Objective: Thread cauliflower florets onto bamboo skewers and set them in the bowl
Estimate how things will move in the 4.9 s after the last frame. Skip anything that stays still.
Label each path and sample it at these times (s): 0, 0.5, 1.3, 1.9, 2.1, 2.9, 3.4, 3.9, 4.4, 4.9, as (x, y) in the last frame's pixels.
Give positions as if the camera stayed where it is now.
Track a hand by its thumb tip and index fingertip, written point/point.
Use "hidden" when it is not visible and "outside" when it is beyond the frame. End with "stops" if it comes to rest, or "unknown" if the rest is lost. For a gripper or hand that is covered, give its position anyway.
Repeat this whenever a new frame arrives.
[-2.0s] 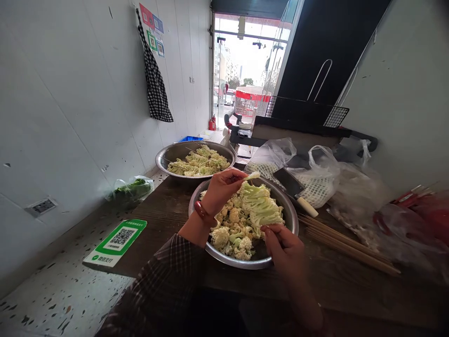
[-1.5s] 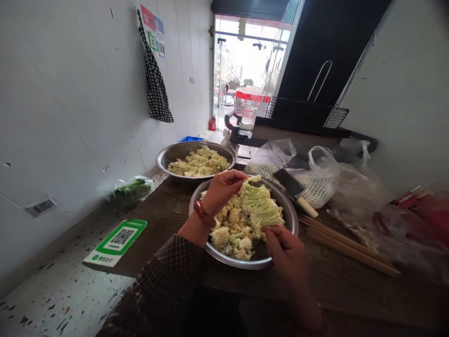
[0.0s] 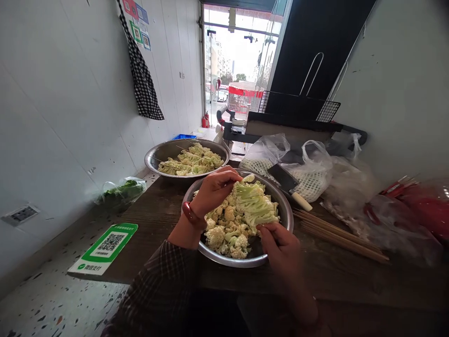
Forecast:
skewer loaded with cauliflower: (254, 202) (255, 200) (254, 202) (255, 203) (256, 202) (289, 190) (229, 173) (221, 149) (191, 146) (176, 158)
left hand: (241, 185)/(245, 185) (234, 171)/(242, 178) (247, 179)/(241, 182) (246, 180)/(243, 187) (237, 173)/(246, 180) (276, 257)/(272, 255) (258, 224)/(252, 226) (201, 172)/(208, 171) (186, 176)/(187, 171) (190, 177)/(188, 178)
right hand: (261, 227)/(256, 233) (261, 226)/(255, 235) (260, 225)/(253, 232) (259, 225)/(256, 235) (261, 224)/(257, 230) (276, 219)/(272, 214) (255, 232)/(249, 214) (248, 177)/(245, 173) (217, 159)/(215, 158) (196, 164)/(192, 164)

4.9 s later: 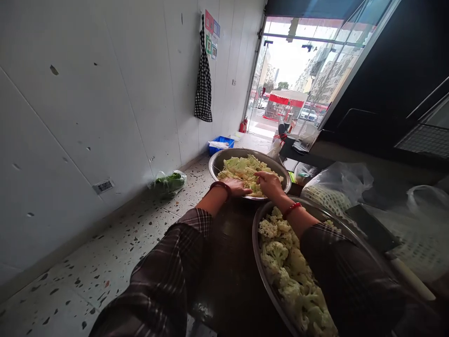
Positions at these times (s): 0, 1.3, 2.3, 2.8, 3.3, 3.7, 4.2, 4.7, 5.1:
skewer loaded with cauliflower: (240, 167) (254, 169) hidden hidden hidden hidden hidden hidden hidden
left hand: (253, 192)/(245, 190) (242, 181)/(245, 171) (359, 250)/(358, 233) (350, 239)/(343, 223) (356, 237)/(342, 218) (346, 234)/(340, 218) (340, 233)/(336, 220) (343, 233)/(335, 217) (342, 232)/(336, 216)
right hand: (260, 178)/(253, 176) (278, 194)/(269, 185) (410, 332)/(377, 315) (393, 332)/(370, 315) (429, 313)/(409, 293) (408, 280)/(401, 281) (396, 286)/(386, 281) (423, 302)/(411, 294) outside/(438, 293)

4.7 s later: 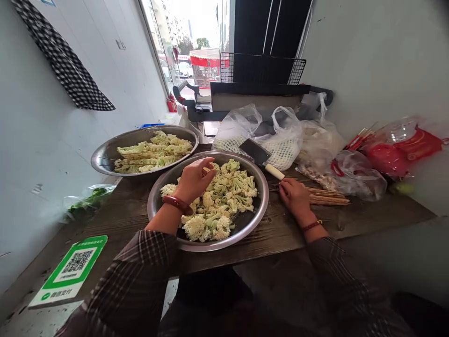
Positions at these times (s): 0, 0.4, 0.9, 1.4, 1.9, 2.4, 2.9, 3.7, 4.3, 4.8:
bamboo skewer: hidden (311, 193) (264, 198) (252, 228) (248, 215) (262, 221) (264, 222) (261, 219) stops
large cauliflower floret: hidden hidden hidden hidden hidden hidden (197, 162) (197, 157) (229, 176) (232, 175)
left hand: (216, 170)/(216, 161) (215, 170)/(215, 160) (216, 168)/(217, 166) (222, 180)/(221, 184) (221, 177)/(217, 182) (196, 152)/(196, 167) (199, 161)/(198, 162) (193, 157)/(192, 161) (225, 181)/(223, 177) (226, 188)/(228, 174)
right hand: (281, 187)/(278, 186) (282, 180)/(279, 178) (233, 179)/(227, 177) (223, 189)/(223, 184) (224, 193)/(221, 188) (240, 186)/(236, 183) (244, 184)/(237, 180) (241, 186)/(236, 182) (243, 183)/(239, 178) (240, 184)/(236, 178)

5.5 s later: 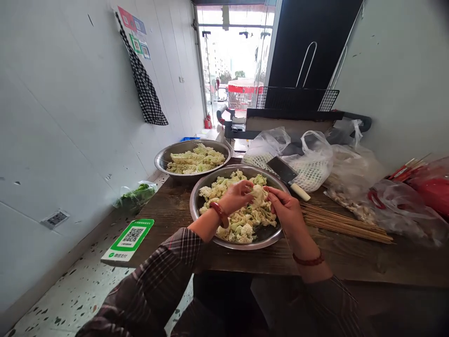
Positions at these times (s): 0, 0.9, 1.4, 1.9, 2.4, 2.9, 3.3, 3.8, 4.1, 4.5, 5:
bamboo skewer: (281, 225) (268, 207) (266, 203) stops
large cauliflower floret: (258, 193) (241, 175) (243, 176) (244, 176) (245, 176) (247, 179) (248, 179) (249, 182) (250, 182) (251, 184) (254, 185)
left hand: (257, 199)/(254, 190) (243, 179)/(237, 177) (245, 180)/(239, 179) (245, 180)/(238, 179) (247, 181)/(240, 179) (248, 183)/(245, 183) (247, 182)/(244, 184) (251, 186)/(244, 187) (252, 185)/(245, 188) (252, 187)/(246, 189) (253, 191)/(250, 194)
right hand: (268, 194)/(263, 188) (258, 202)/(250, 194) (258, 198)/(250, 190) (258, 198)/(250, 190) (258, 198)/(251, 191) (259, 198)/(250, 191) (259, 199)/(251, 192) (259, 200)/(251, 194) (259, 199)/(252, 193) (258, 200)/(252, 197) (258, 198)/(252, 197)

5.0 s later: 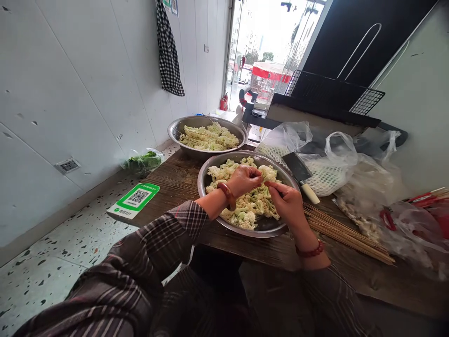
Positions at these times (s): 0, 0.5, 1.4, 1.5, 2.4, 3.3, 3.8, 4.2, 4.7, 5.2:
bamboo skewer: (276, 195) (275, 192) (269, 193) (269, 193) (269, 193) (289, 222) (289, 220) (288, 218) (287, 216) (277, 204)
large cauliflower floret: (267, 174) (267, 170) (257, 163) (257, 163) (263, 166) (282, 176) (284, 176) (283, 175) (280, 174) (268, 179)
small cauliflower floret: hidden hidden hidden hidden hidden hidden hidden (244, 164) (258, 161) (254, 160)
left hand: (264, 179)/(261, 182) (268, 167)/(259, 179) (259, 154)/(248, 168) (260, 154)/(248, 167) (264, 159)/(252, 174) (252, 160)/(254, 162) (246, 163)/(247, 165) (244, 173)/(243, 171) (258, 157)/(250, 157) (251, 156)/(246, 159)
right hand: (269, 187)/(262, 185) (266, 186)/(261, 183) (262, 187)/(254, 183) (261, 187)/(253, 184) (261, 179)/(254, 183) (281, 187)/(273, 188) (283, 186)/(272, 186) (282, 187)/(272, 186) (279, 186)/(269, 187) (268, 194)/(261, 196)

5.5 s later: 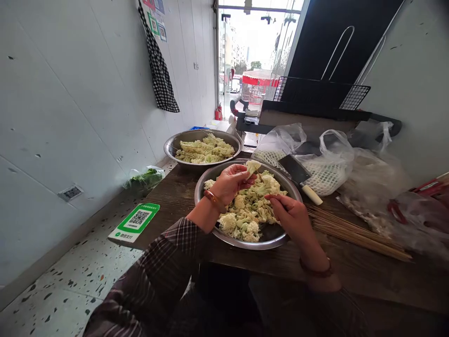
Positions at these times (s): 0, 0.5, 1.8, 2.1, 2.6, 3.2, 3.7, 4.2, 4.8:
small cauliflower floret: (253, 167) (245, 169) (244, 167) (244, 167) (244, 167) (248, 168) (250, 170) (257, 178) (257, 175)
left hand: (253, 172)/(246, 170) (253, 174)/(244, 169) (250, 167)/(242, 166) (250, 167)/(242, 166) (251, 167)/(243, 165) (255, 171)/(247, 168) (257, 174)/(249, 171) (265, 183)/(259, 180) (268, 181)/(261, 171)
right hand: (270, 199)/(263, 199) (270, 201)/(262, 201) (268, 201)/(262, 207) (268, 201)/(262, 206) (268, 201)/(261, 205) (269, 200)/(266, 211) (271, 199)/(264, 204) (273, 197)/(265, 202) (270, 198)/(263, 194)

